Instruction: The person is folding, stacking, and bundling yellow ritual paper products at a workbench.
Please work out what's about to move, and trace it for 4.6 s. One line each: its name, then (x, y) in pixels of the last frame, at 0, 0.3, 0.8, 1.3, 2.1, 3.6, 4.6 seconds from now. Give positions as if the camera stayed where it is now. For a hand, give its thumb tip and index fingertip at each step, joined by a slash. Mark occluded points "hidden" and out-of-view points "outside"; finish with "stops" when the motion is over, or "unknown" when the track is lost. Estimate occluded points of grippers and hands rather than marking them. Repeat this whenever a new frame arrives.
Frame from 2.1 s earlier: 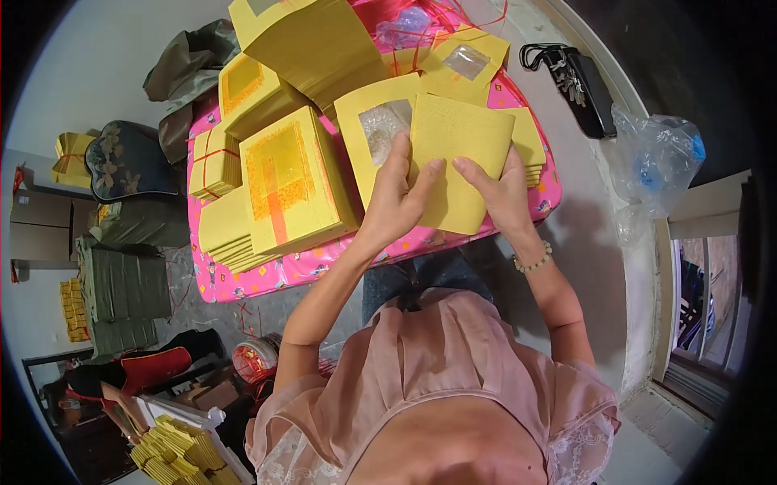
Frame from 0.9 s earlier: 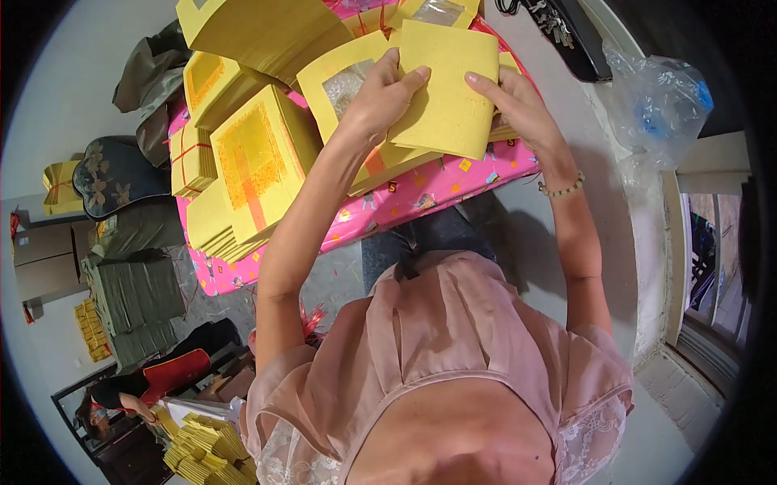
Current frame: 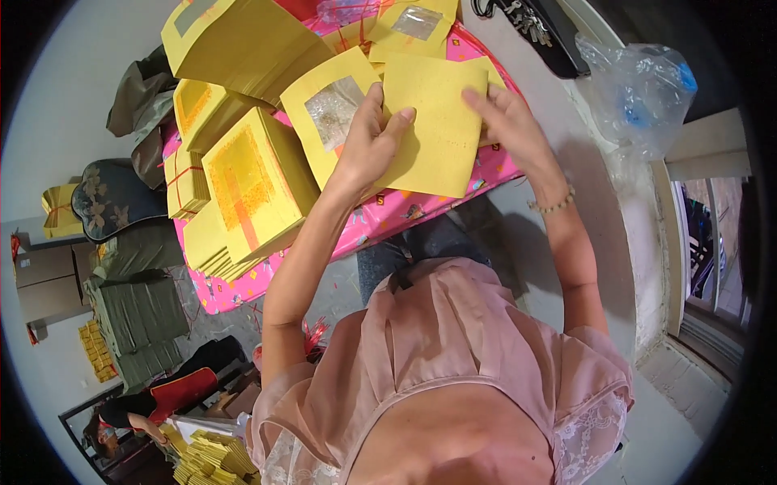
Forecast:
yellow joss paper packet with silver foil: (431, 125) (436, 121) (460, 81) (459, 94) (453, 109) (470, 78) (470, 78)
left hand: (410, 106)/(402, 79) (417, 98)/(413, 77) (449, 56)/(443, 42) (460, 78)/(462, 70) (464, 98)/(466, 86) (355, 194)/(351, 162) (352, 187)/(349, 168)
right hand: (456, 101)/(446, 104) (475, 69)/(463, 74) (483, 98)/(469, 106) (453, 131)/(445, 138) (468, 122)/(471, 108) (397, 162)/(397, 149) (391, 153)/(395, 146)

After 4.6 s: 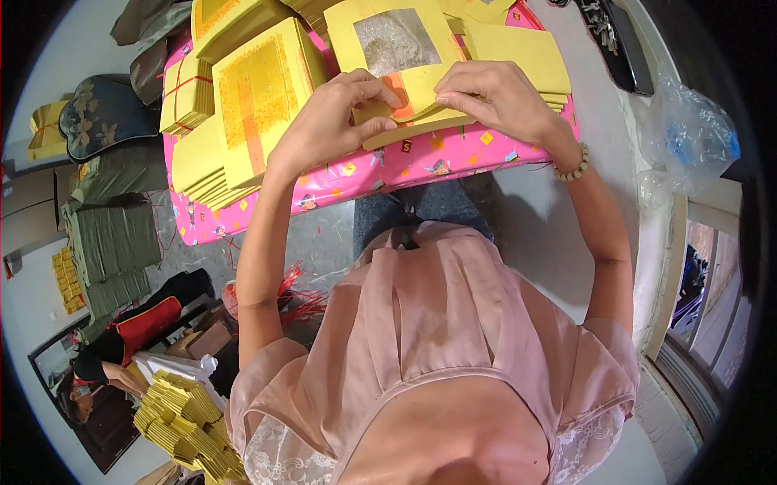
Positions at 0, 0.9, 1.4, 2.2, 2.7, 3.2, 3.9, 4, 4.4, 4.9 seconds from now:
yellow joss paper packet with silver foil: (395, 51) (430, 42) (455, 52) (510, 73) (528, 83) (528, 85) (529, 67) (532, 71) (526, 89) (531, 100)
left hand: (391, 125)/(391, 104) (425, 107)/(446, 61) (442, 120)/(453, 103) (482, 99)/(450, 25) (483, 87)/(475, 48) (486, 78)/(479, 53) (497, 56)/(489, 32) (496, 62)/(489, 37) (487, 66)/(487, 44) (484, 73)/(482, 50)
right hand: (445, 100)/(447, 95) (492, 79)/(479, 43) (482, 111)/(472, 59) (502, 84)/(507, 61) (511, 84)/(524, 57) (510, 78)/(523, 55) (511, 60)/(526, 41) (529, 58)/(535, 41) (553, 56)/(536, 50) (511, 117)/(492, 117)

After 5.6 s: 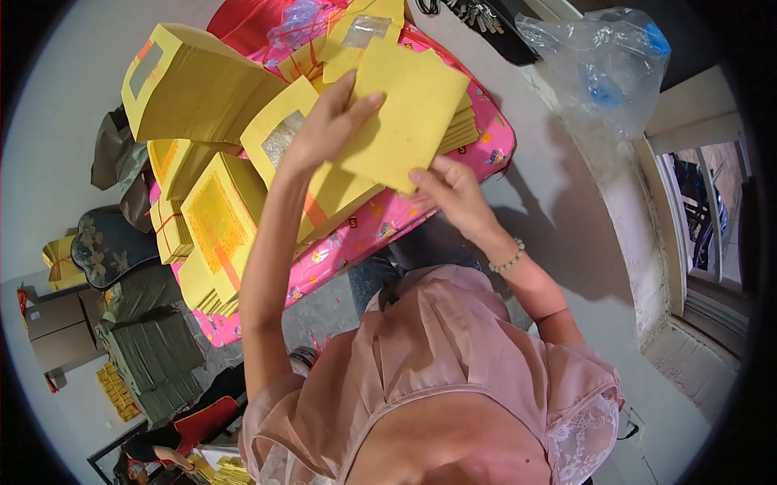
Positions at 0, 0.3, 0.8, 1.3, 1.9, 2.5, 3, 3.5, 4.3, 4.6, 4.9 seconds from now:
yellow joss paper packet with silver foil: (401, 115) (412, 91) (410, 109) (398, 90) stops
left hand: (382, 92)/(381, 77) (409, 71)/(410, 65) (420, 99)/(424, 90) (344, 117)/(344, 98) (341, 221)/(331, 188) (330, 220)/(320, 195) (319, 214)/(320, 197) unknown
right hand: (414, 169)/(402, 170) (440, 126)/(439, 124) (422, 132)/(428, 106) (422, 121)/(425, 98) (376, 189)/(353, 166) (363, 175)/(362, 170) (358, 174)/(363, 171) (358, 175)/(363, 171) (356, 174)/(344, 165) (353, 164)/(338, 154) (355, 164)/(329, 152)

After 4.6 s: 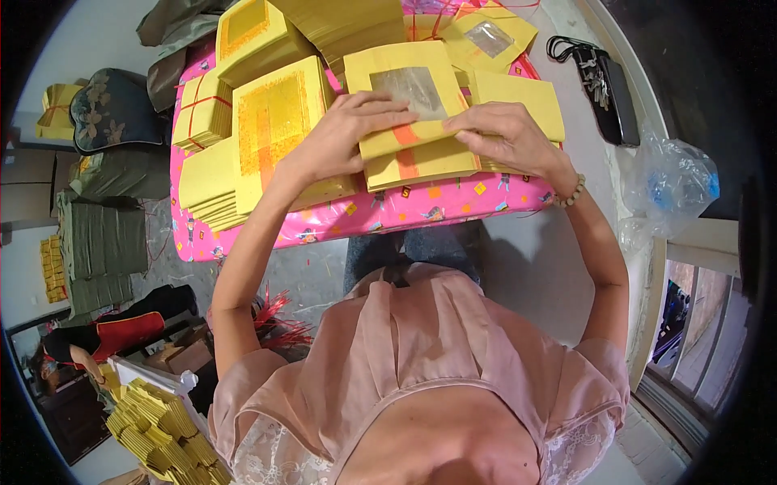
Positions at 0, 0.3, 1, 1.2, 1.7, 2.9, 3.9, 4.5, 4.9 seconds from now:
yellow joss paper packet with silver foil: (407, 99) (406, 96) (407, 82) (407, 87) (406, 88) (405, 90) (403, 83) (406, 80) (399, 80)
left hand: (383, 153)/(413, 111) (376, 137)/(414, 112) (383, 91)/(377, 87) (383, 92)/(374, 87) (379, 93)/(360, 82) (381, 96)/(371, 89) (385, 98)/(343, 68) (398, 113)/(413, 81) (413, 115)/(418, 83)
right hand: (463, 139)/(452, 123) (460, 140)/(440, 116) (432, 79)/(433, 78) (431, 82)/(439, 81) (431, 84)/(433, 82) (440, 88)/(444, 88) (437, 85)/(449, 84) (439, 84)/(456, 61) (420, 159)/(425, 100)

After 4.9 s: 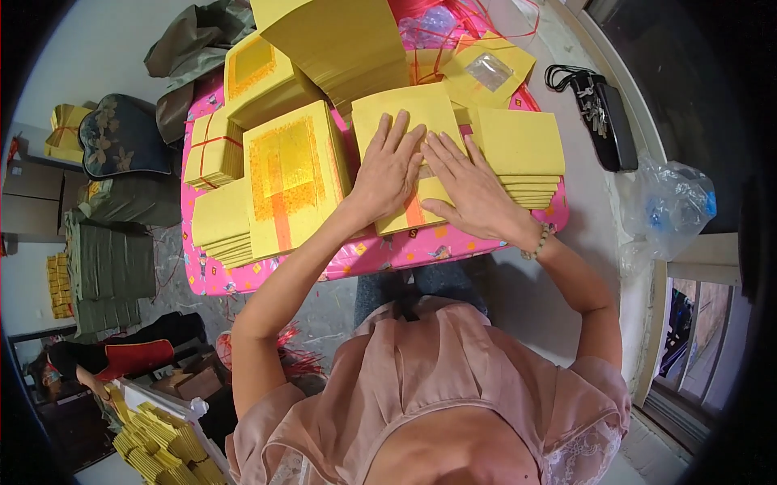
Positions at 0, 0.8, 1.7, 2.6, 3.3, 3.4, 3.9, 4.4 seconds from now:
yellow joss paper packet with silver foil: (406, 126) (407, 121) (520, 138) (513, 165) (515, 159) (514, 159) (515, 152) (543, 142)
stack of folded yellow papers: (520, 162) (520, 162) (520, 162) (515, 174) (515, 177) (514, 178) (514, 174) (543, 162)
left hand: (420, 159)/(423, 127) (428, 165)/(416, 115) (509, 151)/(531, 127) (518, 200)/(517, 165) (526, 185)/(523, 160) (526, 182)/(523, 164) (527, 173)/(527, 168) (534, 170)/(527, 132)
right hand: (427, 203)/(431, 145) (439, 161)/(432, 139) (544, 148)/(549, 138) (530, 167)/(532, 146) (534, 200)/(533, 197) (532, 193)/(525, 192) (530, 167)/(525, 167) (556, 155)/(558, 149)

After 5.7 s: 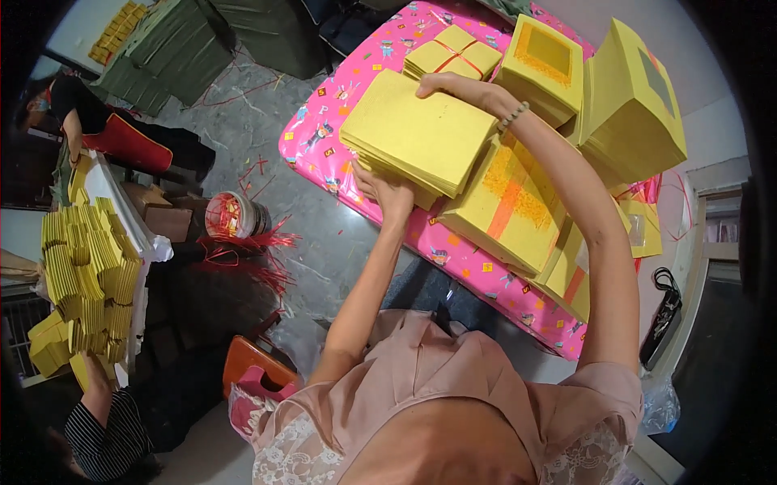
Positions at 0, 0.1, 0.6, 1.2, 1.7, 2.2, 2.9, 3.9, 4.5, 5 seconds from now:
yellow joss paper packet with silver foil: (418, 129) (409, 132) (410, 125) (406, 127) (408, 127) (412, 127) (400, 134) hidden hidden hidden
stack of folded yellow papers: (415, 138) (407, 141) (408, 134) (405, 136) (407, 137) (411, 136) (400, 140) (388, 125) (371, 123) (387, 125)
stack of folded yellow papers: (420, 193) (420, 193) (420, 193) (420, 193) (420, 193) (420, 193) (406, 182) (466, 183) (452, 171) (469, 178)
red plastic string: hidden hidden hidden hidden hidden hidden hidden (687, 219) (672, 207) hidden
left hand: (413, 166)/(349, 162) (413, 168)/(350, 160) (402, 166)/(351, 136) (390, 164)/(361, 130) (386, 157)/(355, 124) (364, 139)/(353, 126) (387, 146)/(363, 125) (366, 135)/(356, 103) (355, 134)/(349, 104) (366, 134)/(373, 109)
right hand: (416, 90)/(418, 105) (408, 96)/(410, 111) (417, 100)/(418, 114) (413, 103)/(419, 120) (419, 103)/(419, 120) (419, 104)/(418, 120) (403, 108)/(403, 126) (637, 207)/(634, 208) (663, 212)/(659, 209) (689, 163)/(683, 150)

